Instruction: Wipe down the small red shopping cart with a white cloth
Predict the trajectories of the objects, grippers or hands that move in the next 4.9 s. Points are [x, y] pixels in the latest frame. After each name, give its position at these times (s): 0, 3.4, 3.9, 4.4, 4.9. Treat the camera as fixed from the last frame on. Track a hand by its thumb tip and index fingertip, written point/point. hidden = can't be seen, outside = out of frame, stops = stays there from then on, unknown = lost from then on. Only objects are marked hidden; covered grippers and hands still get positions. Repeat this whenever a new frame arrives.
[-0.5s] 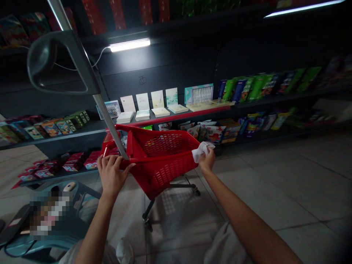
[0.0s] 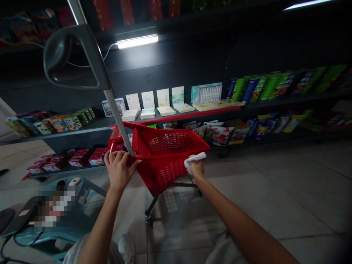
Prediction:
white cloth: [194, 161] hidden hidden hidden [215, 146]
left hand: [136, 159]/[132, 156] [147, 156]/[141, 151] [145, 156]/[139, 152] [139, 157]/[131, 152] [127, 156]/[116, 145]

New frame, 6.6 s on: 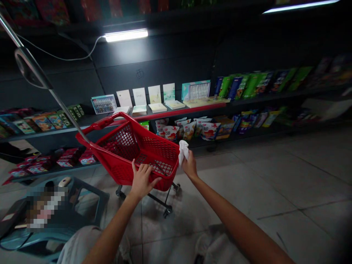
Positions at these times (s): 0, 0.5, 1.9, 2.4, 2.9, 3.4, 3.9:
white cloth: [183, 151] [171, 180] [180, 166] [163, 193] [160, 199] [183, 152] [172, 161]
left hand: [157, 176]/[155, 172] [155, 175]/[152, 171] [154, 175]/[150, 173] [152, 174]/[148, 174] [155, 173]/[151, 172] [146, 174]/[143, 180] [141, 180]/[137, 187]
right hand: [183, 156]/[183, 151] [171, 180]/[170, 174] [175, 162]/[176, 162] [161, 187]/[159, 187] [159, 191]/[157, 190] [184, 157]/[182, 153] [177, 162]/[171, 150]

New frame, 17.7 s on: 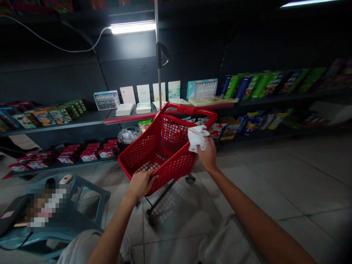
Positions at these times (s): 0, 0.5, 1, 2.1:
white cloth: [197, 137] [163, 176] [154, 183] hidden
right hand: [198, 146]/[197, 136] [164, 182]/[161, 169] [153, 191]/[151, 184] unknown

